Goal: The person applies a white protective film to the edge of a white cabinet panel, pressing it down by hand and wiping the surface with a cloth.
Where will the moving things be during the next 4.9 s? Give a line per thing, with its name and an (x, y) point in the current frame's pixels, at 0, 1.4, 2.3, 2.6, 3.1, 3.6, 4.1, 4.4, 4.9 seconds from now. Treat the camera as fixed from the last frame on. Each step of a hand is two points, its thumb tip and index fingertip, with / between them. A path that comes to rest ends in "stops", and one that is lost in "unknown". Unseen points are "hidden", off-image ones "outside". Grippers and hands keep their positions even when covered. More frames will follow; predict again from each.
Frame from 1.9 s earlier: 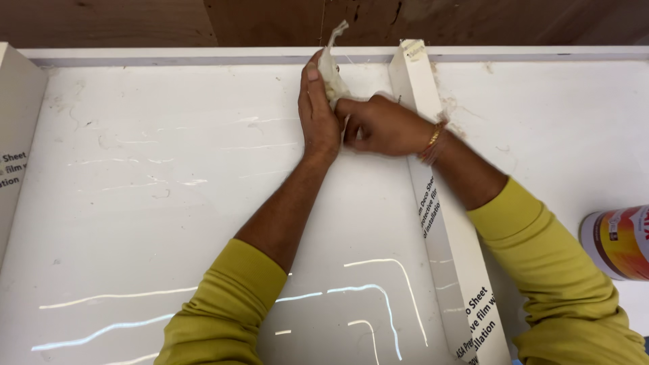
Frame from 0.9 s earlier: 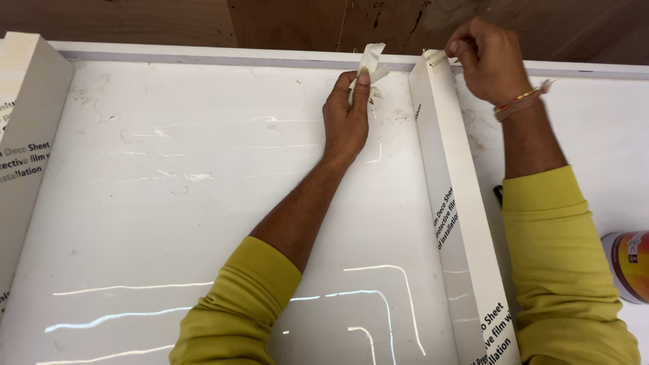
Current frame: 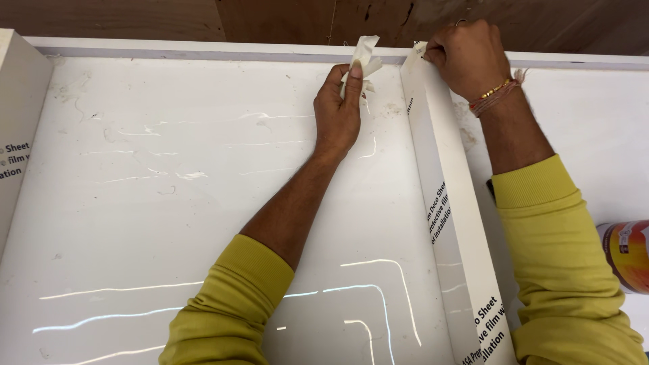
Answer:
left hand: (356, 67)/(365, 75) (353, 65)/(364, 74) (375, 80)/(373, 63) (362, 81)/(373, 76) (362, 78)/(373, 77) (361, 75)/(374, 76) stops
right hand: (432, 50)/(434, 49) (446, 19)/(450, 20) (393, 63)/(397, 66) (473, 26)/(471, 25) (431, 47)/(436, 53) (429, 47)/(431, 57) stops

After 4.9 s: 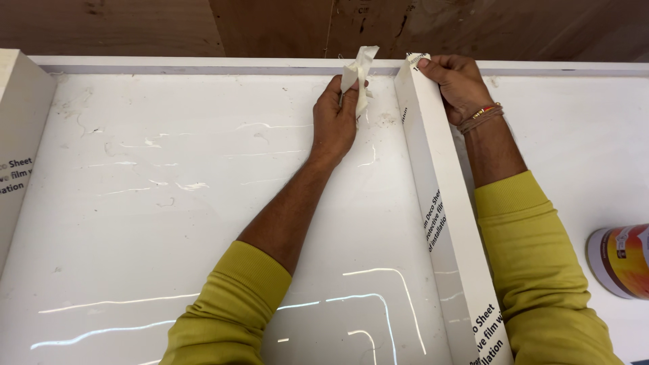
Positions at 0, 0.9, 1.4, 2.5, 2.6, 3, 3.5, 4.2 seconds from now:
crumpled white masking tape wad: (359, 73) (356, 70) (356, 71) (350, 71) (351, 72) (349, 70) (329, 65) (324, 62)
left hand: (355, 84)/(367, 85) (352, 81)/(364, 86) (352, 83)/(364, 85) (346, 83)/(356, 79) (348, 82)/(356, 77) (345, 81)/(355, 81) (321, 69)/(339, 71) (326, 70)/(332, 68)
right hand: (421, 60)/(418, 65) (433, 52)/(424, 70) (426, 68)/(420, 73) (429, 69)/(425, 73) (426, 67)/(424, 73) (440, 43)/(441, 49) (423, 60)/(429, 61) (414, 93)/(418, 90)

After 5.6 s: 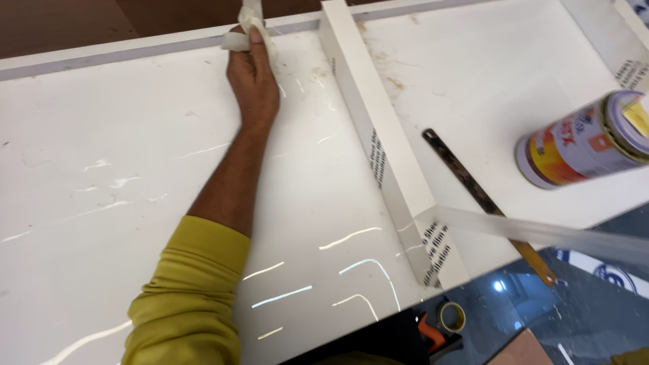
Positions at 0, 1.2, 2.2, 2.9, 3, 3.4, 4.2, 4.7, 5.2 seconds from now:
crumpled white masking tape wad: (250, 27) (548, 273) (281, 87) (281, 83) (283, 81) (295, 73) (356, 278) outside outside
clear printed protective film strip: (537, 233) (549, 235) (324, 193) (320, 174) (322, 174) (328, 176) (339, 354) outside outside
left hand: (255, 34)/(262, 28) (564, 292)/(561, 260) (263, 85)/(282, 75) (260, 79)/(278, 70) (262, 78)/(278, 68) (273, 80)/(291, 55) (353, 283)/(352, 269) outside outside
right hand: (610, 94)/(582, 108) outside (399, 113)/(391, 96) (338, 56)/(340, 35) (337, 67)/(343, 46) (374, 139)/(390, 93) outside outside outside

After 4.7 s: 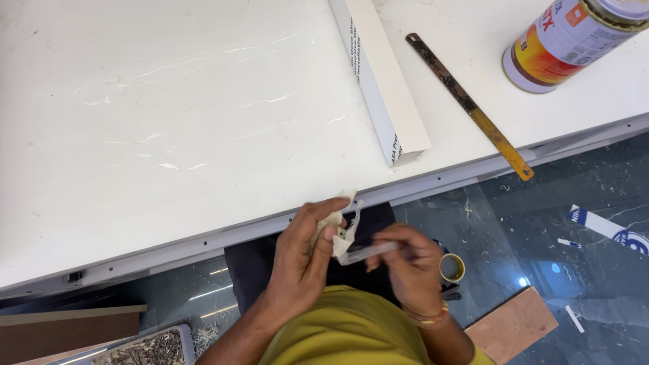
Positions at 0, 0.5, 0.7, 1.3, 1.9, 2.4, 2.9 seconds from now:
crumpled white masking tape wad: (336, 223) (353, 242) (371, 254) (395, 280) (439, 267) (460, 251) (500, 284)
clear printed protective film strip: (365, 251) (361, 281) (390, 238) hidden hidden hidden hidden
left hand: (331, 228)/(342, 205) (334, 243)/(347, 224) (353, 238)/(372, 245) (373, 248)/(409, 223) (370, 243)/(376, 199) (309, 156)/(307, 134) (309, 162)/(309, 140)
right hand: (381, 248)/(377, 240) (387, 303)/(373, 286) (374, 272)/(392, 256) (387, 291)/(391, 261) (527, 239)/(470, 259) (476, 244)/(471, 236) (492, 270)/(500, 258)

